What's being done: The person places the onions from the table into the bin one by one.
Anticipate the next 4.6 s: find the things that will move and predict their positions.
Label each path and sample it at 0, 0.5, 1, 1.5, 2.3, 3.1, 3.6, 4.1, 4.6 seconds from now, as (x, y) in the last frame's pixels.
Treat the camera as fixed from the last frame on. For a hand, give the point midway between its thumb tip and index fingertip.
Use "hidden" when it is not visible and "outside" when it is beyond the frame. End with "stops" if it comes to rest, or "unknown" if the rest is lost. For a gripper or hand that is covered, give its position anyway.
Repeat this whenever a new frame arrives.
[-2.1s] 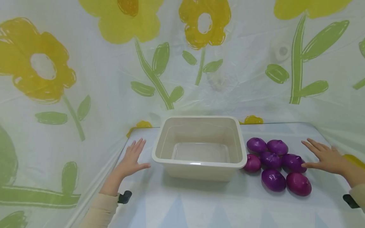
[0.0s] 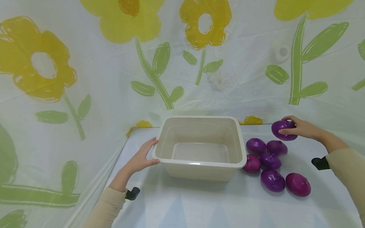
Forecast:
purple onion: (284, 130) (258, 118) (231, 121) (215, 133) (207, 151) stops
reddish-purple onion: (298, 185) (298, 185) (298, 185) (298, 185) (298, 185) (298, 185) (299, 181) (300, 177) (301, 173)
right hand: (281, 126) (254, 114) (226, 119) (210, 126) (262, 119) (294, 164) unknown

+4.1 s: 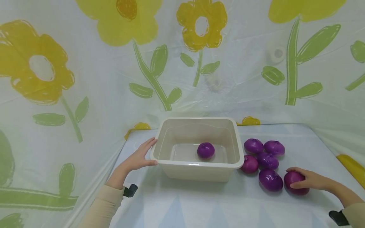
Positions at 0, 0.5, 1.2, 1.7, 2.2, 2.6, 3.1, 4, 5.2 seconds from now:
reddish-purple onion: (297, 176) (298, 172) (290, 147) (269, 129) (246, 124) (228, 128) (218, 156) stops

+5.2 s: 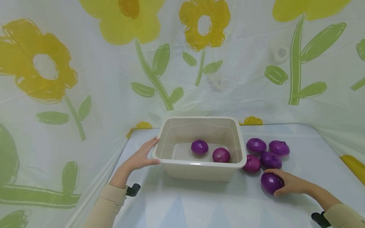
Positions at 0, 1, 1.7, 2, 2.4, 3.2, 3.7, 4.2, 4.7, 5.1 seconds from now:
purple onion with pale underside: (272, 183) (277, 161) (266, 136) (258, 129) (242, 126) (218, 128) (180, 158) stops
right hand: (269, 183) (273, 160) (263, 136) (253, 129) (238, 125) (214, 127) (219, 124) (242, 126) (254, 144) (253, 156)

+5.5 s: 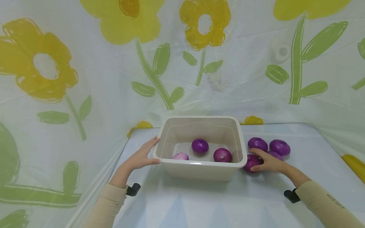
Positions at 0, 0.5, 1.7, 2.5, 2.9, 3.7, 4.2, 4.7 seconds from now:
reddish-purple onion: (253, 163) (253, 164) (263, 133) (247, 118) (233, 117) (193, 159) stops
right hand: (250, 160) (248, 164) (261, 133) (245, 117) (231, 117) (212, 120) (224, 118) (248, 122)

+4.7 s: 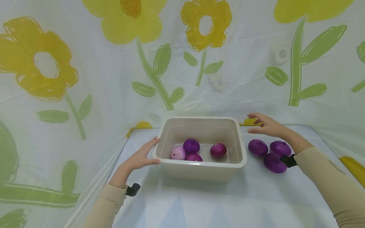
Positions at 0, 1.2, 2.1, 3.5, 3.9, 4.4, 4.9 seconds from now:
purple onion with pale underside: (275, 163) (274, 163) (274, 147) (225, 114) (210, 125) (204, 154) (204, 154)
right hand: (248, 123) (271, 163) (270, 147) (221, 114) (207, 117) (231, 113) (258, 128)

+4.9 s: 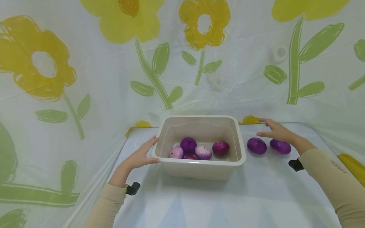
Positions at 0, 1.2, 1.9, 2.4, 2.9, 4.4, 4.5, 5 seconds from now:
purple onion with pale underside: (257, 146) (255, 144) (258, 137) (261, 128) (257, 115) (211, 118) (209, 119) (216, 155)
right hand: (257, 127) (252, 144) (255, 137) (258, 128) (254, 116) (208, 118) (206, 120) (211, 118)

